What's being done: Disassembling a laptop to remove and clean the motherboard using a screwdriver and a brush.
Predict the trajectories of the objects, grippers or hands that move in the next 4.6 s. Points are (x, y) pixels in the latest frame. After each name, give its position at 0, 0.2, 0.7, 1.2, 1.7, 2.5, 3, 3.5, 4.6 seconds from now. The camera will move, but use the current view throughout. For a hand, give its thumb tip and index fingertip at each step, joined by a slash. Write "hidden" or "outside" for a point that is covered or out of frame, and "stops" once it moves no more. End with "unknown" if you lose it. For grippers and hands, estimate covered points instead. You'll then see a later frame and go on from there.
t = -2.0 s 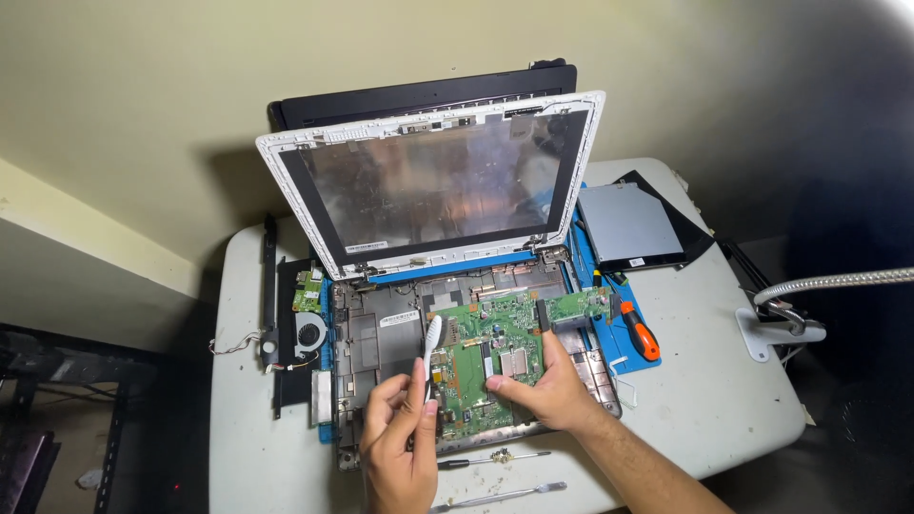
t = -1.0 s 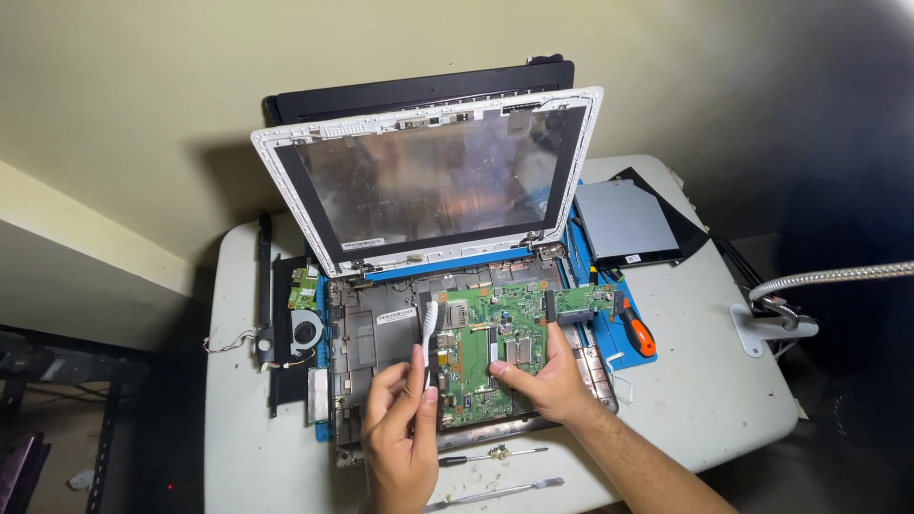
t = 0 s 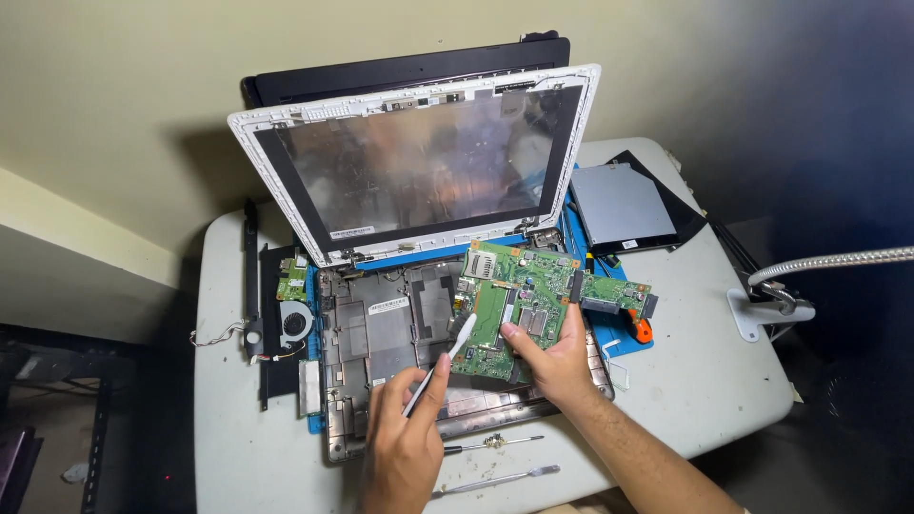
green laptop motherboard: (517, 307) (512, 315) (512, 312) (510, 341) (488, 364) (487, 375) (485, 378) (488, 388) (503, 326)
black and white toothbrush: (436, 368) (438, 355) (431, 352) (365, 373) (414, 391) (448, 392) (424, 370) (432, 375) (438, 423)
left hand: (414, 401)/(447, 359) (424, 387)/(448, 344) (411, 389)/(441, 346) (363, 405)/(360, 362) (359, 418)/(407, 390) (398, 428)/(448, 394) (380, 416)/(426, 373) (388, 418)/(432, 374) (390, 450)/(432, 421)
right hand: (506, 326)/(536, 291) (500, 335)/(532, 291) (505, 331)/(535, 290) (529, 350)/(528, 332) (514, 346)/(529, 354) (512, 357)/(528, 367) (501, 363)/(516, 374) (505, 371)/(527, 385) (521, 313)/(517, 314)

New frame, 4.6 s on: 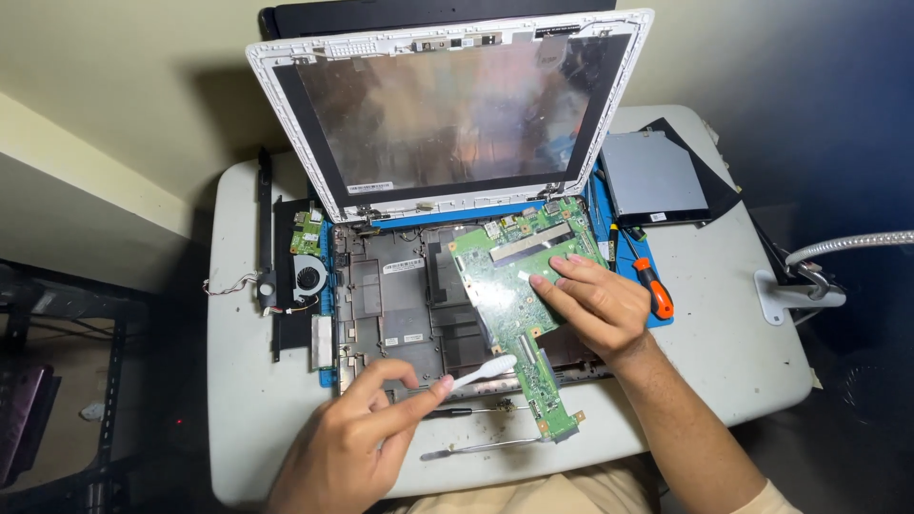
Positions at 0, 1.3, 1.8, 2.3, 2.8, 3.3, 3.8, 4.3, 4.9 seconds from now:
green laptop motherboard: (523, 293) (501, 282) (504, 270) (460, 285) (408, 291) (398, 289) stops
black and white toothbrush: (450, 385) (496, 435) (494, 428) (475, 428) stops
left hand: (402, 409)/(446, 383) (460, 445)/(479, 431) (473, 435)/(478, 423) (394, 392)/(382, 365) (325, 374)/(330, 360) (329, 372)/(335, 359) stops
right hand: (542, 280)/(539, 280) (512, 296)/(519, 252) (527, 265)/(526, 245) (495, 294)/(498, 276) (444, 304)/(444, 281) (436, 295)/(431, 273) (428, 292)/(426, 268) stops

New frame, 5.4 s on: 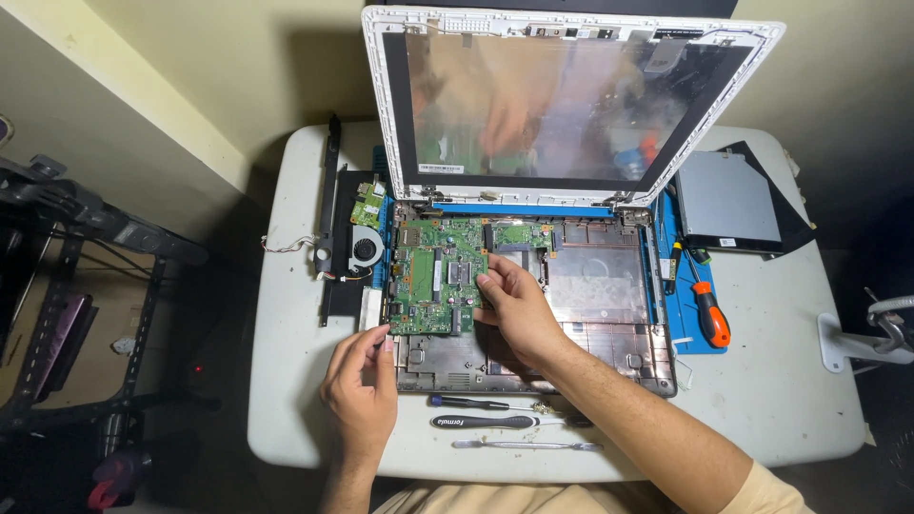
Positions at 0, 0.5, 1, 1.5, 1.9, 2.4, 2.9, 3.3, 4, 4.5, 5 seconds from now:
green laptop motherboard: (446, 271) (445, 270) (444, 273) (443, 273) (444, 274) (445, 272) (445, 272) (444, 274) (445, 274) (470, 286) (498, 379)
left hand: (384, 344)/(388, 331) (385, 344)/(388, 330) (384, 345)/(384, 331) (384, 346)/(379, 333) (387, 346)/(381, 333) (388, 345)/(382, 332) (386, 345)/(383, 332) (385, 344)/(383, 331) (386, 345)/(383, 333) (377, 344)/(379, 334) (371, 351)/(415, 332)
right hand: (480, 278)/(477, 255) (477, 277)/(472, 254) (473, 286)/(481, 270) (465, 290)/(492, 295) (516, 274)/(525, 224) (521, 257)/(514, 225) (511, 260)/(512, 225) (509, 269)/(510, 221) (501, 265)/(496, 220) (538, 261)/(515, 224) (571, 297)/(531, 268)

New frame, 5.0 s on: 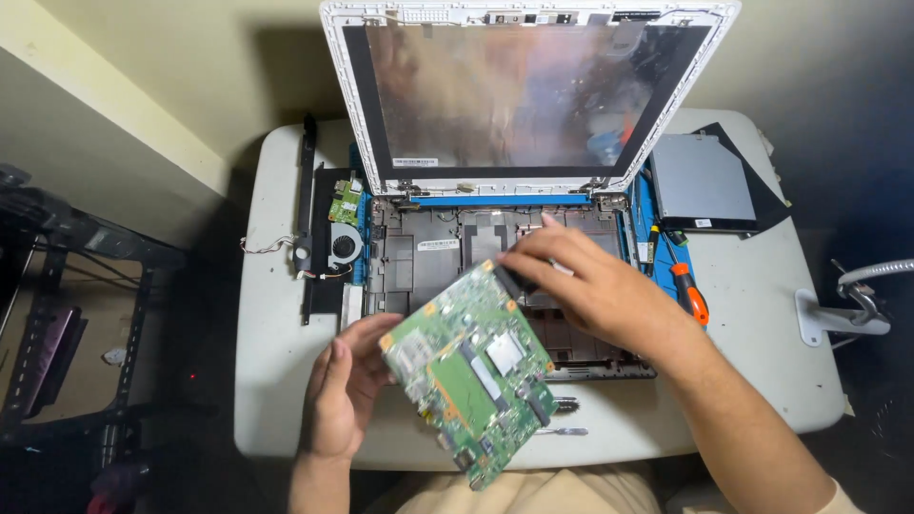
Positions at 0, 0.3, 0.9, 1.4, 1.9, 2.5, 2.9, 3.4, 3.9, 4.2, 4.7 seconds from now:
green laptop motherboard: (478, 364) (506, 378) (517, 311) (513, 301) (530, 293) (536, 304) (542, 386) (467, 285) (460, 297) (464, 301) (448, 273)
left hand: (351, 343)/(397, 323) (454, 367)/(479, 348) (476, 323)/(451, 296) (485, 346)/(471, 307) (465, 338)/(428, 299) (423, 342)/(461, 331) (477, 343)/(489, 318) (426, 339)/(408, 304) (428, 354)/(409, 319) (414, 348)/(396, 312) (364, 331)/(357, 303)
right hand: (547, 280)/(504, 253) (534, 297)/(497, 274) (640, 307)/(639, 276) (578, 342)/(566, 315) (582, 356)/(592, 337) (594, 355)/(613, 327) (586, 339)/(582, 306) (597, 285)/(571, 268) (573, 319)/(573, 293) (570, 335)/(574, 310) (547, 311)/(554, 292)

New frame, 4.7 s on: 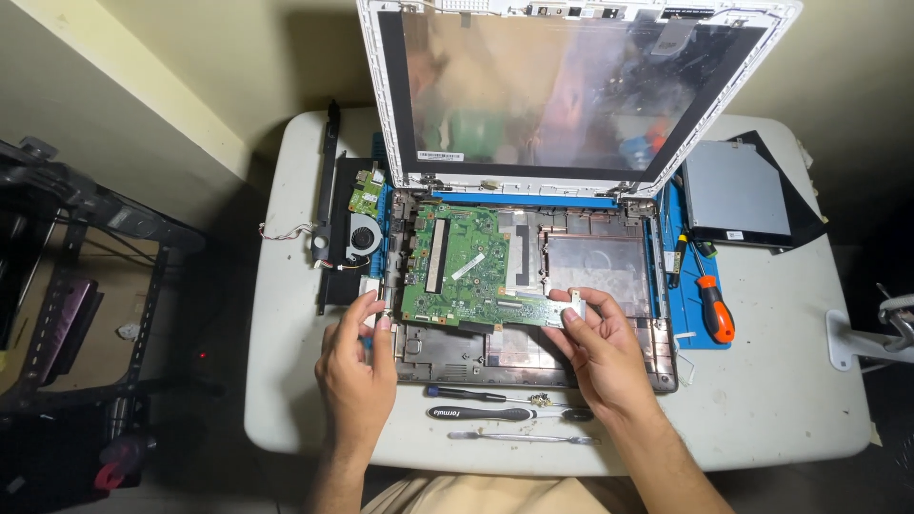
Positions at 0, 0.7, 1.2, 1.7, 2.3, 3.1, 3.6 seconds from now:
green laptop motherboard: (467, 270) (474, 273) (527, 272) (587, 259) (524, 321) (516, 305) (515, 305)
left hand: (379, 325)/(374, 295) (404, 342)/(403, 354) (368, 326)/(331, 364) (352, 350)/(322, 374) (441, 326)/(468, 320) (471, 292)/(455, 271) (456, 297)/(447, 272)
right hand: (566, 315)/(575, 295) (587, 318)/(594, 292) (653, 328)/(655, 302) (717, 321)/(705, 297) (735, 329)/(665, 303) (559, 333)/(558, 314) (554, 335)/(561, 306)

